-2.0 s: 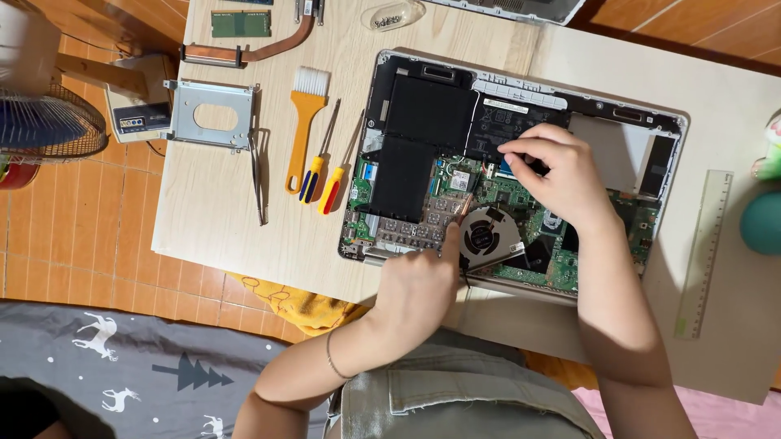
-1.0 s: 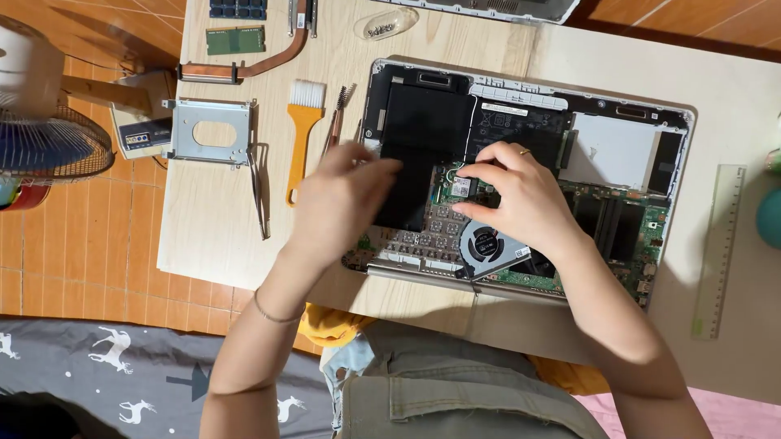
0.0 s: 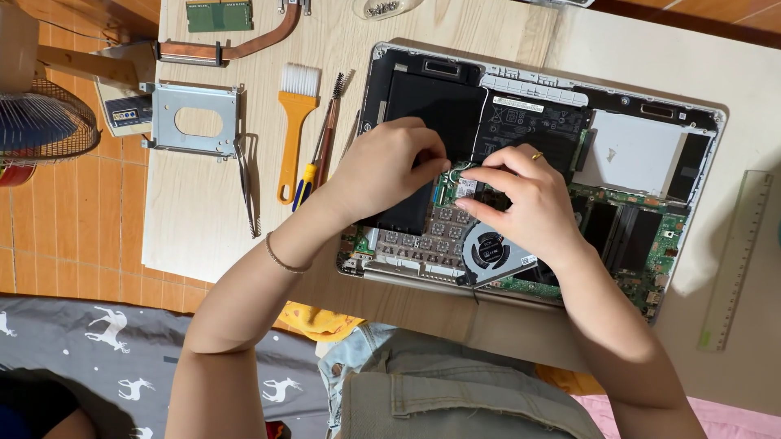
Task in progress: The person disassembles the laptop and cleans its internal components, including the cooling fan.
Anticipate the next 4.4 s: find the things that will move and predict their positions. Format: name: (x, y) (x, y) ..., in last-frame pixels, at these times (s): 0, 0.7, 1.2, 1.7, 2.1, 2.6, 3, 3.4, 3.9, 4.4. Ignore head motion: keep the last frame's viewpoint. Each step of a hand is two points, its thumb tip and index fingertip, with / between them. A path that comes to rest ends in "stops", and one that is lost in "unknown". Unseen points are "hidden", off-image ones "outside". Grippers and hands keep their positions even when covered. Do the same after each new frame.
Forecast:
left hand: (446, 167)/(439, 161) (455, 174)/(447, 173) (455, 171)/(444, 177) (452, 166)/(443, 174) (451, 174)/(444, 179) stops

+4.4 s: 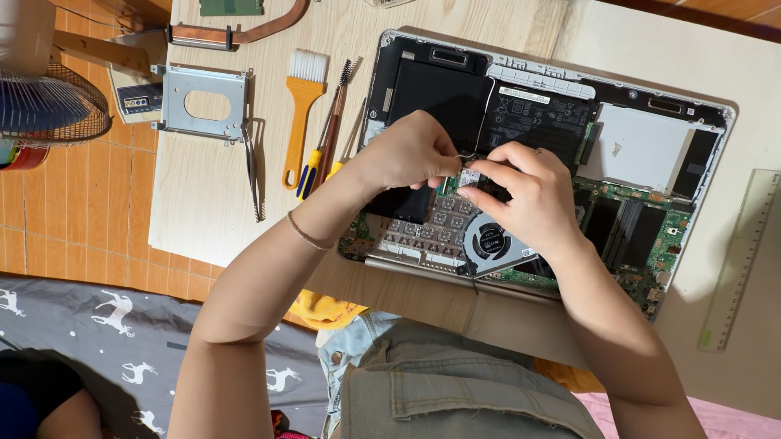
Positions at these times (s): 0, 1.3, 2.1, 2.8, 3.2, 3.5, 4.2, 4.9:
yellow and red screwdriver: (340, 162) (340, 162) (340, 162) (340, 162) (340, 162) (334, 178) (402, 187) (473, 166)
left hand: (457, 168)/(449, 177) (478, 171)/(443, 172) (369, 187)/(379, 176) (313, 206)/(323, 191) (332, 203)/(327, 185) (337, 207)/(327, 182) (405, 187)/(406, 163) (467, 178)/(470, 154)
right hand: (463, 192)/(476, 171) (460, 190)/(478, 172) (459, 191)/(465, 173) (476, 201)/(472, 186) (480, 204)/(468, 181) (500, 196)/(487, 181) (479, 202)/(477, 185) (482, 203)/(482, 188)

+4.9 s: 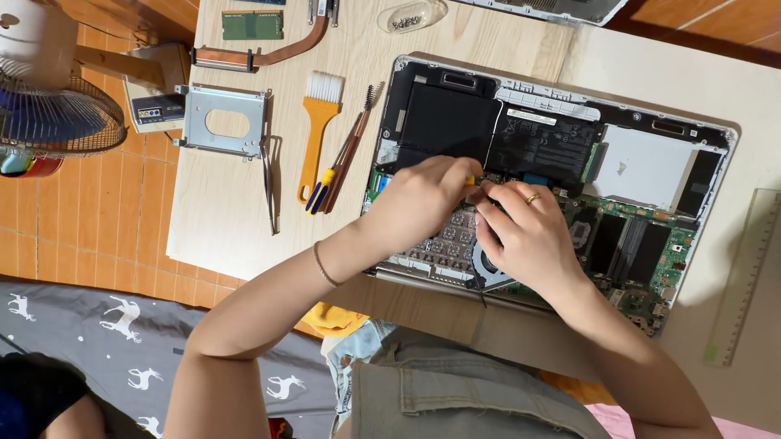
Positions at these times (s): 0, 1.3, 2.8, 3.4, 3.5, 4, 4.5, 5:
thin copper-handled spoolie brush: (355, 137) (355, 137) (348, 173) (318, 188) (324, 237) (427, 245) (435, 239) (435, 236)
yellow and red screwdriver: (471, 182) (474, 199) (345, 172) stops
left hand: (465, 193)/(468, 171) (462, 206)/(469, 187) (341, 203)/(334, 188) (308, 232)/(298, 229) (320, 262)/(312, 243) (413, 299)/(420, 256) (441, 293)/(432, 245) (431, 287)/(430, 244)

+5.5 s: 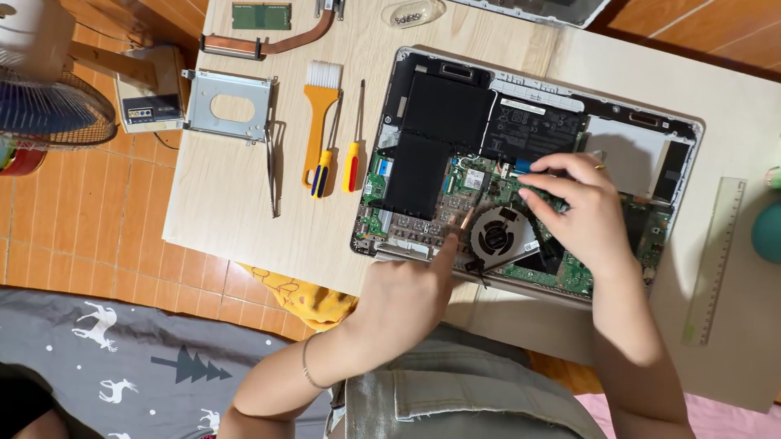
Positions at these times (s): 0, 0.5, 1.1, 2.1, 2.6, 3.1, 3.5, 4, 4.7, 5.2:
thin copper-handled spoolie brush: (465, 223) (477, 214) (482, 206) (315, 241) (324, 264) (328, 270) (339, 276) (364, 273) (344, 267) (341, 265)
left hand: (442, 278)/(446, 234) (454, 260)/(466, 219) (462, 242)/(470, 209) (303, 288)/(305, 252) (316, 296)/(321, 255) (321, 296)/(328, 255) (326, 311)/(333, 279) (352, 315)/(354, 275) (333, 308)/(334, 276) (328, 298)/(335, 262)
right hand: (520, 195)/(521, 181) (520, 196)/(519, 186) (521, 198)/(519, 177) (432, 229)/(381, 182) (431, 225)/(380, 184) (395, 221)/(395, 197) (395, 217)/(395, 198) (396, 218)/(396, 201) (397, 224)/(383, 212) (398, 216)/(395, 204)

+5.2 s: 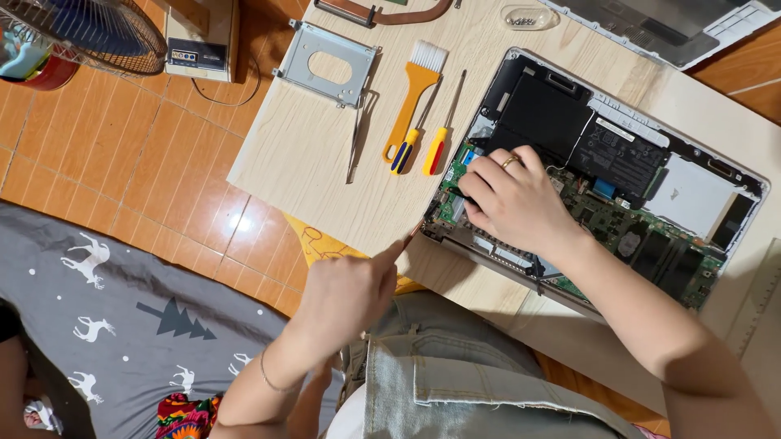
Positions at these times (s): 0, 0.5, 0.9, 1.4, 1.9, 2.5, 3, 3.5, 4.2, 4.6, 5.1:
thin copper-handled spoolie brush: (409, 238) (394, 199) (413, 222) (416, 214) (426, 193) (439, 175) (438, 172) (430, 191) (448, 156) (453, 148) (445, 139)
left hand: (391, 268)/(403, 234) (363, 202)/(384, 193) (400, 239)/(403, 221) (409, 229)/(412, 209) (411, 215)/(414, 198) (426, 194)/(437, 169) (426, 188)/(430, 172) (429, 199)/(434, 187) (439, 175)/(444, 156) (445, 159)/(452, 144) (423, 151)/(434, 141)
right hand: (468, 202)/(471, 189) (469, 202)/(489, 197) (469, 201)/(496, 202) (470, 201)/(505, 210) (472, 201)/(508, 212) (472, 200)/(513, 218) (470, 199)/(511, 219) (472, 200)/(512, 219) (473, 202)/(509, 222) (471, 204)/(503, 222) (469, 204)/(497, 219)

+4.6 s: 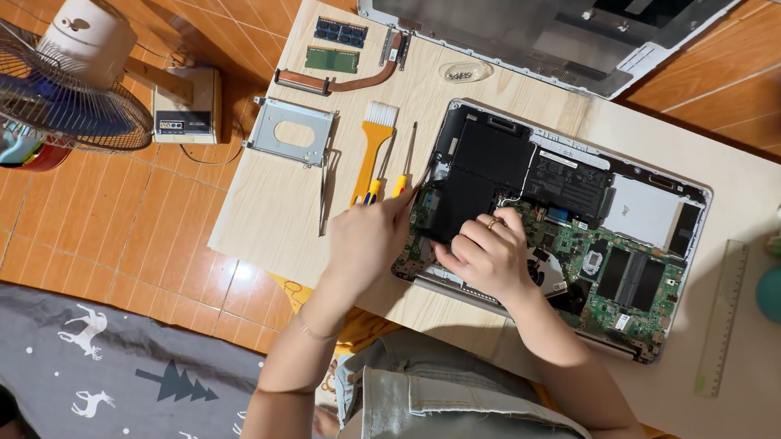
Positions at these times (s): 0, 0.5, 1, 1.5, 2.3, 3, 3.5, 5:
thin copper-handled spoolie brush: (412, 195) (403, 189) (397, 182) (394, 175) (414, 187) (421, 175) (427, 156) (402, 181)
left hand: (406, 206)/(412, 191) (384, 202)/(393, 192) (390, 190)/(398, 183) (383, 177)/(392, 171) (401, 204)/(402, 189) (413, 190)/(418, 180) (426, 161)/(422, 157) (390, 218)/(389, 207)
right hand: (438, 243)/(468, 257) (436, 243)/(463, 254) (434, 243)/(466, 256) (434, 242)/(463, 257) (434, 242)/(459, 254) (433, 244)/(435, 239) (432, 247)/(433, 238) (479, 131)/(453, 111)

